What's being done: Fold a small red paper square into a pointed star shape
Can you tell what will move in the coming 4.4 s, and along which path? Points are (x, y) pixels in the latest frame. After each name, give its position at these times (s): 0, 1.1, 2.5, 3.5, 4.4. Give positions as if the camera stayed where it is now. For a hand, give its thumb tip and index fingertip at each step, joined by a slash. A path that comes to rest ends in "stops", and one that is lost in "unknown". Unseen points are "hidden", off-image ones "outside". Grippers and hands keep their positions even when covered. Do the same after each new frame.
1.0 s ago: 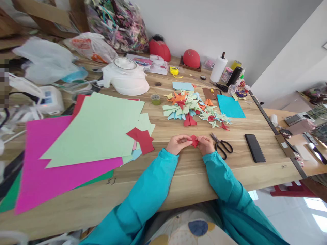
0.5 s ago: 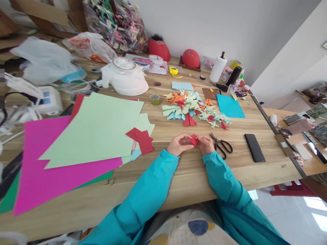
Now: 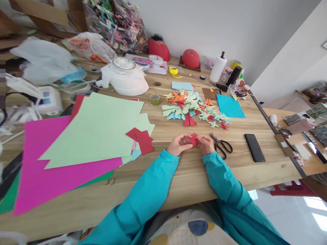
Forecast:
left hand: (193, 146)/(191, 138) (190, 142)/(192, 136) (191, 139)/(190, 136) stops
right hand: (198, 138)/(197, 138) (195, 142)/(193, 137) (192, 141)/(195, 137) (192, 142)/(195, 140) (195, 140)/(198, 140)

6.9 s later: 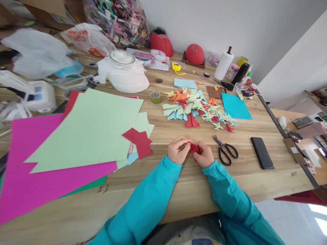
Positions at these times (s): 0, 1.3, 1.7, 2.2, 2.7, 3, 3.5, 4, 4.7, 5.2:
left hand: (190, 143)/(194, 143) (192, 141)/(193, 143) (194, 142)/(193, 144) (195, 146)/(192, 141) (193, 145)/(192, 145) (196, 146)/(195, 145) (194, 143)/(192, 141) (195, 143)/(193, 141) (196, 144)/(193, 142) (198, 147)/(196, 143)
right hand: (192, 152)/(190, 148) (189, 152)/(192, 151) (189, 154)/(192, 152) (195, 146)/(195, 143) (195, 147)/(195, 145) (196, 146)/(197, 144) (202, 141)/(198, 140) (200, 144)/(197, 141) (198, 144)/(197, 143) (195, 147)/(197, 144)

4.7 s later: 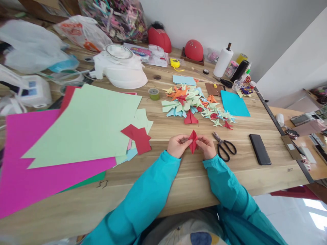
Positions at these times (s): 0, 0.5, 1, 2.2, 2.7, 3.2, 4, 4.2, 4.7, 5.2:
small folded red paper: (193, 141) (193, 144) (191, 148) (191, 146) (194, 143) (195, 142) (198, 140) (198, 141) (201, 144) (202, 143)
left hand: (195, 140)/(192, 139) (197, 143)/(195, 140) (195, 140)/(193, 143) (190, 134)/(192, 140) (192, 141)/(192, 137) (194, 141)/(194, 138) (199, 144)/(192, 143) (199, 143)/(197, 142) (202, 148)/(200, 151) (203, 157)/(203, 151)
right hand: (196, 141)/(195, 139) (194, 144)/(196, 140) (192, 148)/(195, 143) (193, 147)/(195, 144) (198, 143)/(198, 139) (199, 140)/(198, 137) (196, 139)/(197, 137) (197, 139)/(198, 140) (196, 140)/(197, 144) (199, 138)/(198, 143)

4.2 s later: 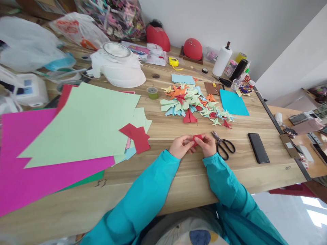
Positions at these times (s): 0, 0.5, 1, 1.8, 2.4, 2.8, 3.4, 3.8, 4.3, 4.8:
small folded red paper: (197, 140) (200, 143) (201, 142) (196, 139) (198, 139) (201, 142) (200, 144) (198, 137) (194, 132) (195, 135)
left hand: (198, 142)/(195, 141) (200, 147)/(199, 150) (202, 156)/(202, 150) (199, 144)/(198, 146) (200, 145)/(199, 148) (201, 148)/(200, 152) (202, 148)/(201, 153) (197, 141)/(197, 145) (190, 136)/(192, 136) (189, 137)/(192, 135)
right hand: (195, 138)/(196, 139) (195, 139)/(195, 143) (197, 137)/(197, 142) (199, 135)/(197, 144) (197, 136)/(196, 142) (194, 140)/(198, 145) (200, 134)/(197, 142) (198, 137)/(195, 140) (198, 135)/(200, 136) (195, 138)/(196, 139)

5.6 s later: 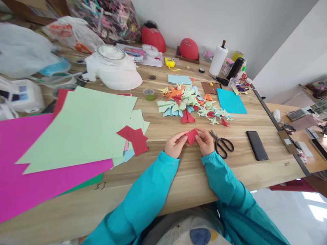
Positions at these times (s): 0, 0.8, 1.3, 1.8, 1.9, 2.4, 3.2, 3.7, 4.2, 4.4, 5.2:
small folded red paper: (191, 136) (192, 137) (189, 138) (191, 140) (191, 140) (190, 140) (191, 141) (191, 142) (189, 145) (189, 145) (194, 140)
left hand: (189, 136)/(189, 132) (190, 137)/(188, 135) (187, 134)/(185, 134) (188, 140)/(188, 136) (187, 140)/(188, 137) (189, 138)/(188, 137) (188, 140)/(190, 136) (189, 139)/(189, 137) (191, 139)/(193, 137) (191, 139)/(193, 139) (188, 135)/(190, 135)
right hand: (195, 136)/(195, 130) (194, 139)/(193, 135) (191, 142)/(191, 135) (191, 141)/(193, 136) (191, 141)/(194, 136) (192, 138)/(194, 137) (192, 141)/(192, 138) (192, 139)/(192, 136) (189, 142)/(191, 140) (187, 144)/(190, 142) (192, 138)/(193, 137)

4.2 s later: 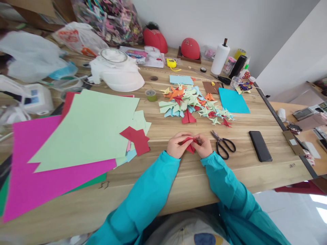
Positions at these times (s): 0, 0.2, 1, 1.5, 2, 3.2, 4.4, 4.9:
small folded red paper: (191, 145) (190, 146) (195, 140) stops
left hand: (192, 140)/(194, 138) (192, 140)/(194, 140) (189, 136)/(191, 135) (190, 137)/(191, 136) (190, 137)/(191, 136) (186, 134)/(188, 132) (192, 140)/(193, 136) (192, 141)/(193, 138)

